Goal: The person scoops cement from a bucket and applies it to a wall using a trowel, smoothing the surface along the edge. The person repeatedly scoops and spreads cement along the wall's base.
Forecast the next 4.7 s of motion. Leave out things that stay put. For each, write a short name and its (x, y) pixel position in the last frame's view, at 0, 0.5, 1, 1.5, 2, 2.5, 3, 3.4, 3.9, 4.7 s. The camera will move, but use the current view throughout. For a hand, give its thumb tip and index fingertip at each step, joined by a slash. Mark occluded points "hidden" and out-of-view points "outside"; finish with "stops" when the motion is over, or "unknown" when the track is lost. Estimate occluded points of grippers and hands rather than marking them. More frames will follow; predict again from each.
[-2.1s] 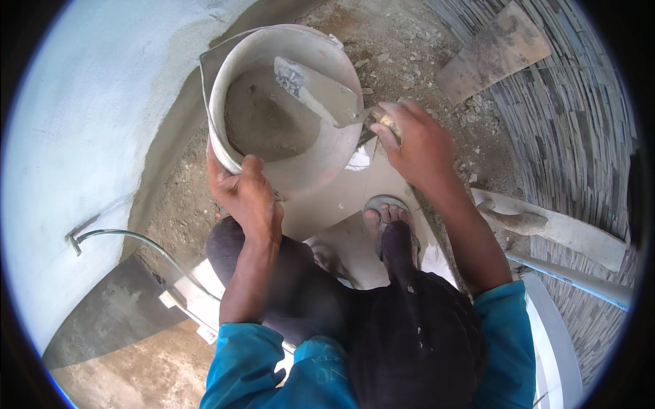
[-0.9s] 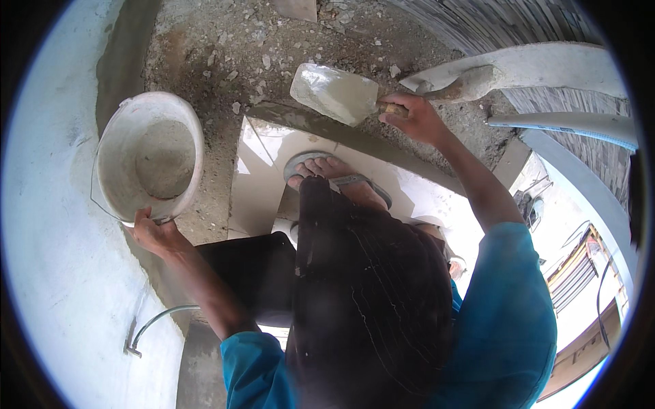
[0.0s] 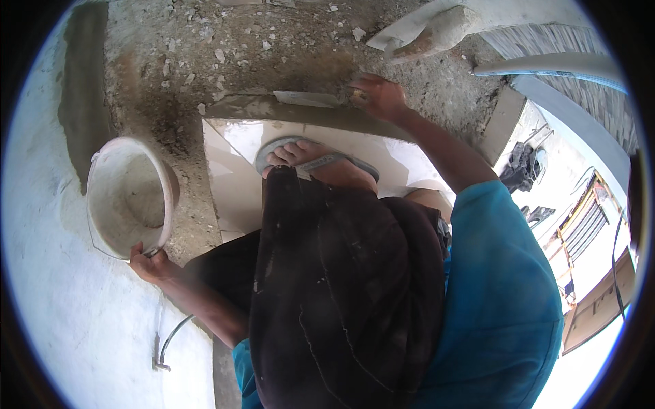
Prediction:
white cement bucket with wire handle: (131, 198) (131, 199) (129, 202) (130, 205) (130, 201) (144, 181) (130, 167) (120, 157) (109, 145) (108, 150)
metal trowel with wooden handle: (312, 99) (304, 106) (320, 115) (337, 101) (335, 116) (345, 119) (389, 113) (459, 155) (488, 238) (439, 178)
left hand: (141, 246)/(137, 245) (143, 243)/(135, 244) (146, 243)/(130, 246) (137, 251)/(135, 251) (143, 243)/(135, 247) (141, 256)/(138, 242) (142, 182)/(144, 163) (139, 159)/(141, 145) (106, 186)/(104, 178) (104, 190)/(100, 189)
right hand: (354, 98)/(350, 84) (351, 105)/(344, 92) (367, 112)/(361, 93) (376, 101)/(371, 89) (382, 119)/(377, 108) (393, 131)/(391, 116) (412, 153)/(413, 132) (456, 196)/(462, 186) (454, 240)/(460, 242) (415, 211)/(434, 203)

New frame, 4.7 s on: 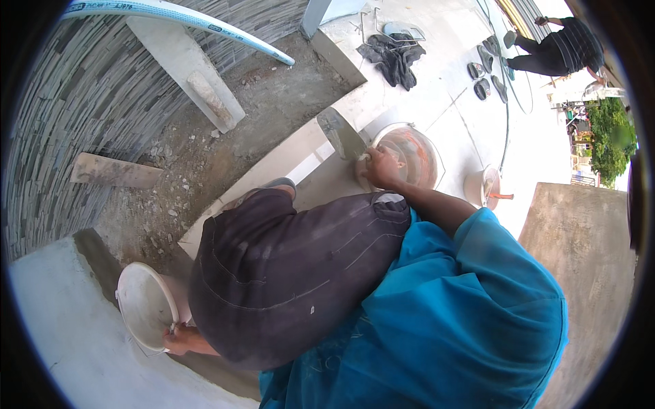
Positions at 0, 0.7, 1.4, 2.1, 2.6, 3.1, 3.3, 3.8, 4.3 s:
white cement bucket with wire handle: (150, 306) (153, 307) (158, 312) (131, 273) (107, 248) (132, 256) (141, 259) (165, 264) (169, 257)
metal trowel with wooden handle: (343, 136) (401, 115) (410, 92) (112, 248) (145, 200) (148, 204) (150, 206) (153, 211) (182, 241)
orange-stained bucket: (399, 160) (426, 151) (428, 150) (449, 139) stops
left hand: (162, 332)/(160, 334) (167, 330)/(166, 335) (172, 335)/(168, 338) (149, 295)/(134, 301) (143, 249)/(123, 246) (132, 225)/(113, 222) (137, 222)/(117, 219) (188, 308)/(166, 315) (193, 287)/(173, 301)
right hand: (360, 172)/(366, 151) (408, 148)/(413, 134) (407, 126)/(419, 117) (145, 217)/(124, 207) (154, 206)/(138, 195) (151, 216)/(144, 211) (158, 215)/(150, 210) (171, 172)/(159, 164) (189, 201)/(179, 199)

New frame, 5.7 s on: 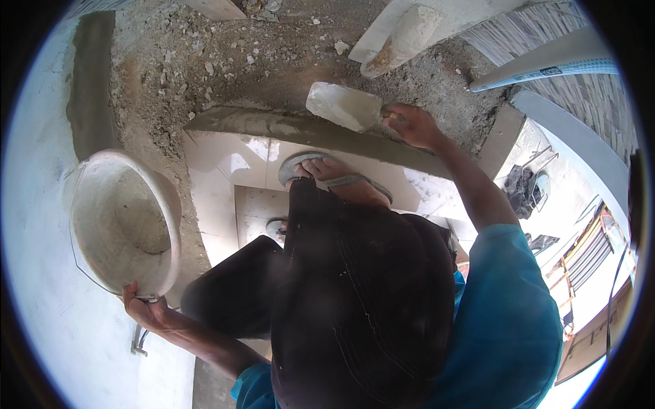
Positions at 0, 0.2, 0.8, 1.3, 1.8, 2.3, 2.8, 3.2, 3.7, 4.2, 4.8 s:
white cement bucket with wire handle: (126, 224) (124, 232) (134, 228) (133, 221) (133, 217) (132, 215) (133, 207) (173, 191) (204, 178) (193, 177) (170, 179)
metal trowel with wooden handle: (350, 107) (359, 114) (335, 123) (325, 130) (330, 143) (305, 119) (313, 133) (283, 113) (235, 172) (234, 153) (384, 119)
left hand: (132, 282)/(124, 271) (129, 285)/(121, 276) (139, 280)/(131, 270) (138, 274)/(130, 264) (136, 269)/(130, 260) (135, 269)/(129, 260) (131, 264)/(129, 255) (165, 263)/(137, 241) (219, 241)/(173, 227) (196, 239)/(162, 221) (157, 242)/(136, 226)
right hand: (385, 122)/(384, 112) (392, 125)/(391, 115) (375, 125)/(374, 113) (368, 133)/(363, 117) (377, 149)/(373, 131) (346, 123)/(345, 108) (355, 141)/(350, 123) (350, 137)/(341, 105) (284, 158)/(274, 138) (297, 154)/(290, 135) (418, 134)/(413, 121)

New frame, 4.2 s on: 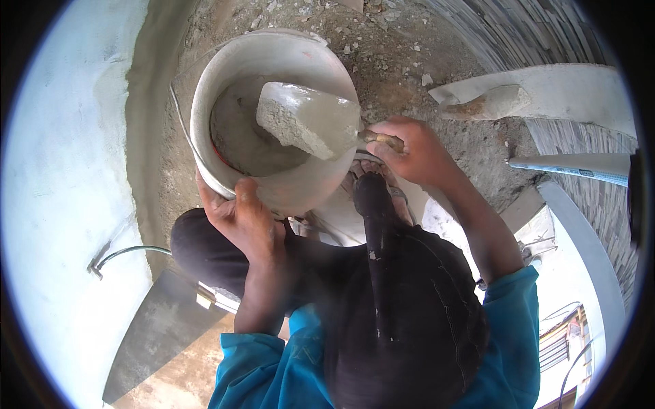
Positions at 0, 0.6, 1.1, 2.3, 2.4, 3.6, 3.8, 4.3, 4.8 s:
white cement bucket with wire handle: (275, 122) (230, 115) (217, 115) (207, 115) (207, 115) (205, 113) (203, 112) stops
metal trowel with wooden handle: (315, 122) (434, 157) (416, 154) (424, 169) (426, 169) (429, 187) (433, 183) (439, 185) (441, 199)
left hand: (248, 182)/(215, 148) (189, 168)/(171, 143) (176, 167)/(166, 146) (166, 161)/(163, 145) (165, 161)/(162, 145) (167, 159)/(164, 143) (163, 157)/(157, 145) stops
right hand: (374, 150)/(372, 132) (456, 181)/(456, 169) (441, 173)/(442, 161) (452, 188)/(449, 175) (454, 187)/(451, 175) (459, 209)/(460, 196) (461, 200)/(461, 187) (465, 201)/(466, 190) (471, 219)/(469, 208)

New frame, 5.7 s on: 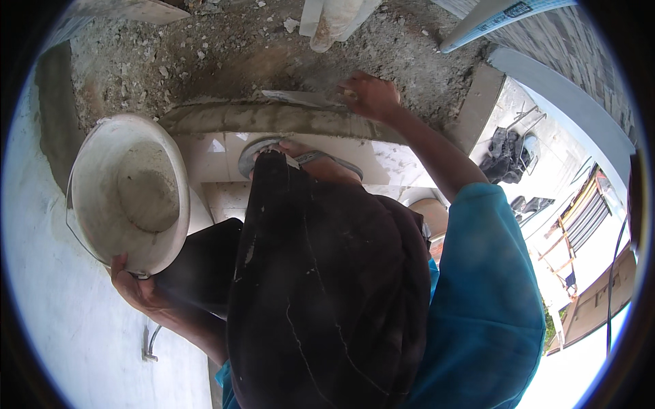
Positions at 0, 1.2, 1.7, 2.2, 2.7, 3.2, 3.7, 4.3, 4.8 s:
white cement bucket with wire handle: (130, 195) (130, 195) (128, 197) (126, 195) (123, 196) (123, 194) (123, 194) (124, 191) (143, 183)
metal trowel with wooden handle: (306, 98) (318, 100) (332, 105) (335, 122) (354, 111) (373, 121) (393, 118) (400, 136) (407, 114)
left hand: (122, 255)/(115, 242) (124, 252)/(123, 245) (121, 253)/(121, 242) (118, 252)/(118, 240) (114, 250)/(112, 241) (115, 250)/(110, 241) (116, 249)/(112, 238) (115, 248)/(112, 240) (129, 243)/(106, 226)
right hand: (344, 99)/(340, 86) (362, 103)/(354, 92) (373, 103)/(368, 95) (382, 117)/(372, 105) (396, 112)/(390, 100) (416, 121)/(407, 110) (431, 122)/(425, 111) (442, 149)/(436, 132) (451, 146)/(451, 121)

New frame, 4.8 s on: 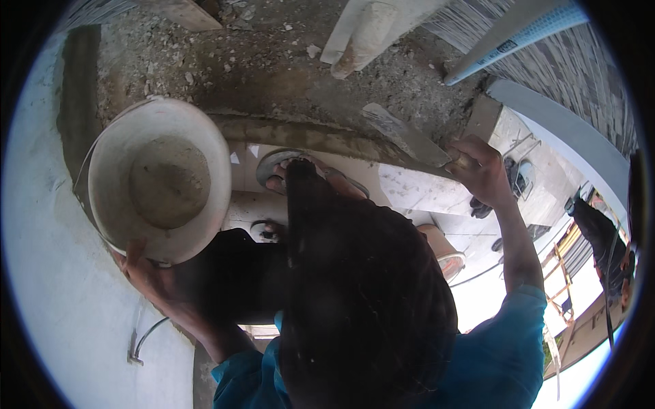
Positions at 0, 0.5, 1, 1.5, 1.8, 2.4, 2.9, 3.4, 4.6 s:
white cement bucket with wire handle: (160, 181) (168, 181) (165, 188) (169, 186) (166, 186) (157, 185) (140, 189) stops
metal trowel with wooden handle: (411, 138) (197, 142) (177, 184) (204, 156) (210, 157) (327, 114) (431, 143) (441, 157) (412, 160)
left hand: (139, 236)/(115, 217) (171, 233)/(136, 208) (162, 241)/(131, 215) (173, 235)/(138, 212) (169, 233)/(135, 212) (137, 243)/(117, 223) (124, 242)/(113, 228) (124, 243)/(115, 234) (121, 245)/(116, 235)
right hand: (450, 166)/(450, 144) (247, 129)/(237, 113) (215, 147)/(197, 136) (251, 138)/(244, 124) (258, 149)/(253, 134) (379, 130)/(371, 111) (459, 151)/(455, 139) (470, 162)/(468, 152) (450, 173)/(446, 159)

